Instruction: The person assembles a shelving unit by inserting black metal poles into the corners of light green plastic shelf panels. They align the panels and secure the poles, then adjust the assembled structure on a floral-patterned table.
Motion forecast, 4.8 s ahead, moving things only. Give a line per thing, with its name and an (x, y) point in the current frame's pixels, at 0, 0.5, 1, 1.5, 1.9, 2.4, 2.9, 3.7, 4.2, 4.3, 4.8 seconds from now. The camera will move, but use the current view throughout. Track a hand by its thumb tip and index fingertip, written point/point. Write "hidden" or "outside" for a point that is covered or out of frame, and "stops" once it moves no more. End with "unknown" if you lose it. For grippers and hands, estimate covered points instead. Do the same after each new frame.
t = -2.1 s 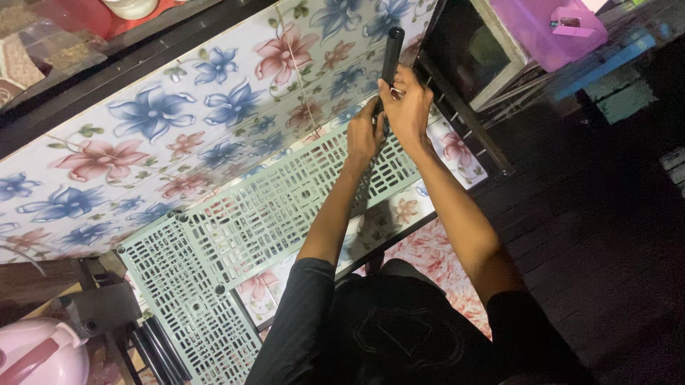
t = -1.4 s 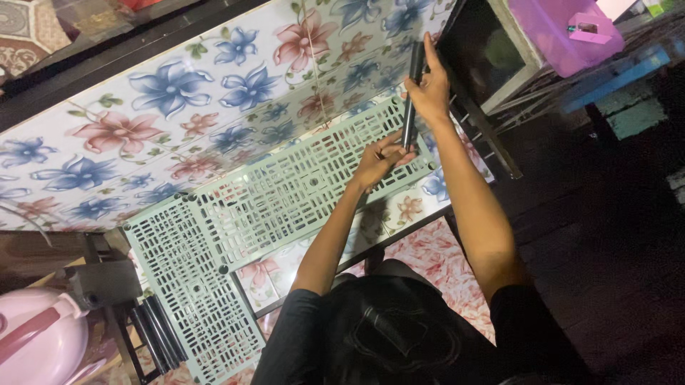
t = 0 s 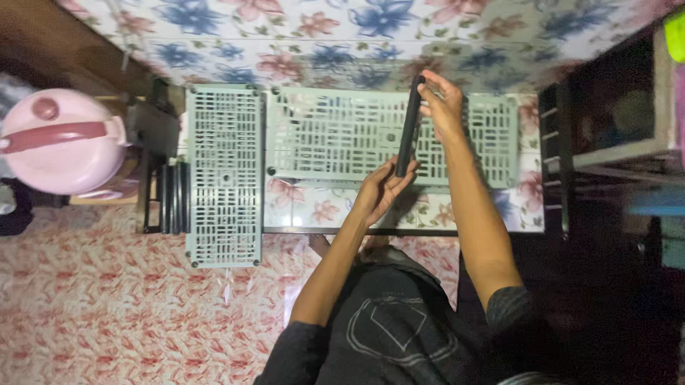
black metal pole: (410, 125) (265, 154) (172, 196) (181, 207) (168, 216) (159, 220) stops
light green plastic shelf panel: (391, 137) (391, 137) (391, 137) (391, 137) (391, 137) (391, 137) (391, 137) (391, 137) (391, 137) (391, 137) (357, 146)
left hand: (387, 164)/(403, 157) (265, 196)/(278, 178) (189, 237)/(201, 216) (197, 248)/(200, 242) (191, 236)/(183, 243) (188, 227)/(152, 240) (187, 235)/(156, 238) (223, 181)/(190, 160) (321, 154)/(302, 124) (336, 156)/(319, 125) (343, 166)/(333, 137)
right hand: (420, 90)/(422, 76) (272, 106)/(272, 91) (179, 147)/(177, 132) (188, 170)/(187, 159) (196, 183)/(176, 170) (188, 190)/(157, 179) (183, 200)/(168, 192) (169, 178)/(159, 153) (336, 142)/(343, 115) (361, 149)/(371, 123) (373, 165)/(384, 139)

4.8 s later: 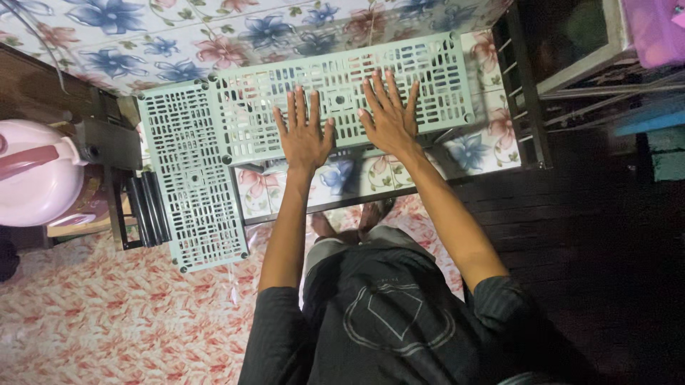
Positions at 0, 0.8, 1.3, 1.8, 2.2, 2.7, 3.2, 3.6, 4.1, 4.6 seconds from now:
left hand: (330, 120)/(312, 92) (329, 120)/(313, 90) (329, 117)/(313, 86) (328, 115)/(312, 83) (328, 114)/(312, 84) (328, 116)/(312, 85) (412, 118)/(399, 78) (454, 136)/(477, 100) (464, 127)/(472, 109) (465, 139)/(461, 127)
right hand: (361, 113)/(367, 82) (360, 110)/(364, 79) (360, 107)/(364, 75) (359, 105)/(364, 72) (357, 105)/(362, 72) (358, 108)/(364, 75) (431, 112)/(439, 84) (472, 118)/(486, 97) (466, 123)/(465, 113) (471, 116)/(463, 112)

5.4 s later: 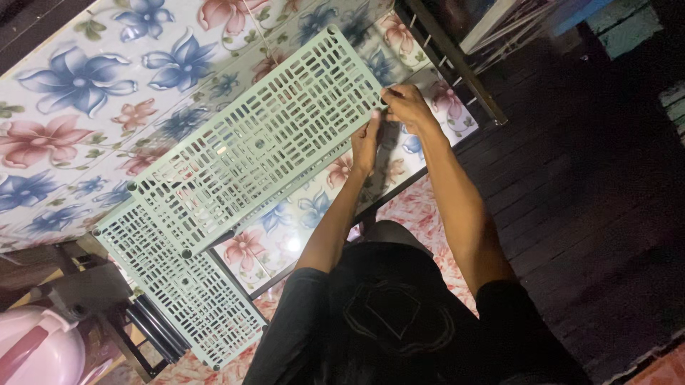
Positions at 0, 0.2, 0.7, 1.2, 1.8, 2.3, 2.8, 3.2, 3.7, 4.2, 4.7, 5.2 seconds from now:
light green plastic shelf panel: (259, 143) (258, 141) (252, 144) (251, 143) (256, 139) (256, 136) (258, 134) (255, 134) (254, 135) (246, 136) (233, 137) (221, 135)
left hand: (375, 115)/(383, 112) (385, 122)/(382, 108) (382, 113)/(374, 102) (381, 116)/(377, 113) (381, 116)/(377, 105) (379, 115)/(376, 98) (385, 117)/(381, 110) (373, 103)/(378, 107) (359, 108)/(364, 100) (278, 151)/(282, 140) (242, 175)/(246, 169) (202, 209)/(206, 206)
right hand: (382, 91)/(379, 95) (381, 90)/(376, 94) (378, 91)/(375, 98) (378, 87)/(371, 93) (379, 77)/(374, 85) (379, 75)/(372, 85) (381, 73)/(370, 81) (382, 78)/(371, 80) (369, 88)/(372, 60) (304, 130)/(303, 101) (255, 162)/(251, 131) (205, 210)/(188, 183)

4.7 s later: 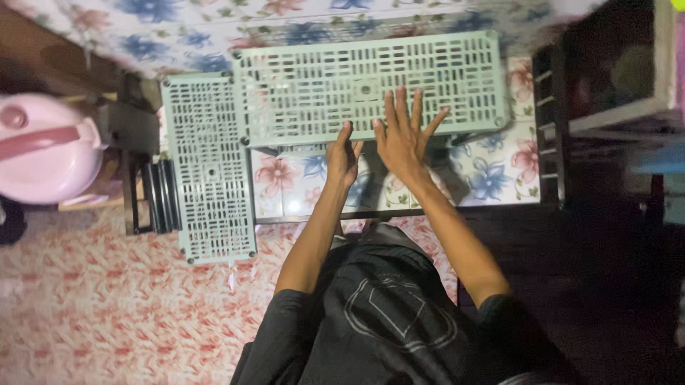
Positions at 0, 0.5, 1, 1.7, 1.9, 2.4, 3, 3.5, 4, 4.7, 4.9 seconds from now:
light green plastic shelf panel: (366, 90) (363, 82) (363, 85) (352, 89) (354, 90) stops
left hand: (346, 126)/(348, 123) (293, 133)/(297, 133) (264, 147)/(266, 137) (250, 148)/(231, 131) (249, 141)/(237, 126) (248, 133)/(260, 125) (242, 129)/(262, 116) (245, 123)/(274, 124) (247, 128)/(268, 121) (261, 152)/(249, 139) (261, 151)/(247, 137)
right hand: (377, 122)/(390, 94) (307, 136)/(310, 104) (269, 155)/(251, 127) (267, 149)/(241, 130) (261, 143)/(245, 125) (262, 141)/(240, 124) (266, 142)/(242, 132) (261, 145)/(250, 136) (259, 146)/(252, 138) (266, 147)/(256, 137) (265, 146)/(253, 137)

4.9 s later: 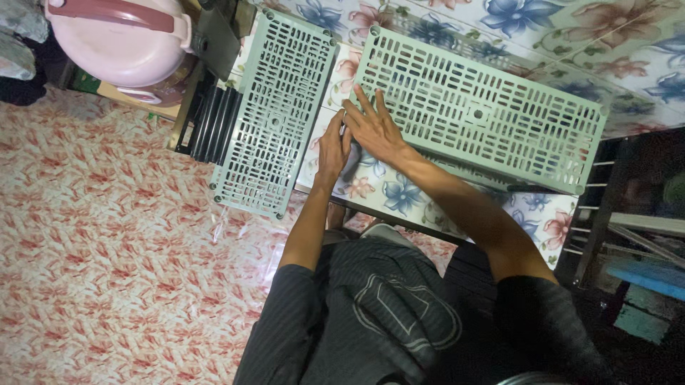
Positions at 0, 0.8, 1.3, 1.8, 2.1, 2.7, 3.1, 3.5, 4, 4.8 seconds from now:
left hand: (348, 128)/(342, 109) (333, 129)/(349, 124) (348, 117)/(352, 113) (345, 113)/(354, 110) (346, 124)/(340, 106) (351, 118)/(350, 106) (349, 118)/(349, 118) (346, 117)/(347, 118) (347, 115)/(348, 119) (351, 114)/(348, 113)
right hand: (356, 125)/(348, 112) (347, 128)/(345, 112) (346, 130)/(346, 110) (356, 134)/(345, 108) (359, 125)/(350, 100) (387, 119)/(369, 118) stops

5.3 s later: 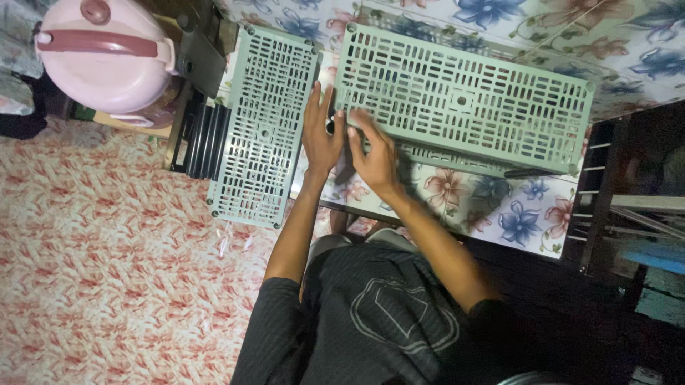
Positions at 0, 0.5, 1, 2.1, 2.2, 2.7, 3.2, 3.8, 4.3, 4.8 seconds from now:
light green plastic shelf panel: (461, 101) (464, 101) (463, 104) (466, 115) (466, 115) (466, 109) (468, 109) (469, 109) (472, 107) (475, 113)
left hand: (340, 114)/(328, 89) (352, 110)/(345, 86) (354, 73)/(354, 48) (355, 46)/(365, 63) (356, 48)/(365, 63) (357, 44)/(369, 54) (359, 46)/(367, 45) (357, 46)/(366, 49) (355, 37)/(370, 50) (398, 60)/(379, 25)
right hand: (351, 137)/(354, 120) (360, 117)/(367, 91) (360, 67)/(362, 47) (351, 44)/(372, 42) (352, 47)/(373, 43) (352, 41)/(374, 40) (352, 40)/(372, 35) (354, 40)/(373, 37) (361, 38)/(374, 28) (434, 109)/(446, 81)

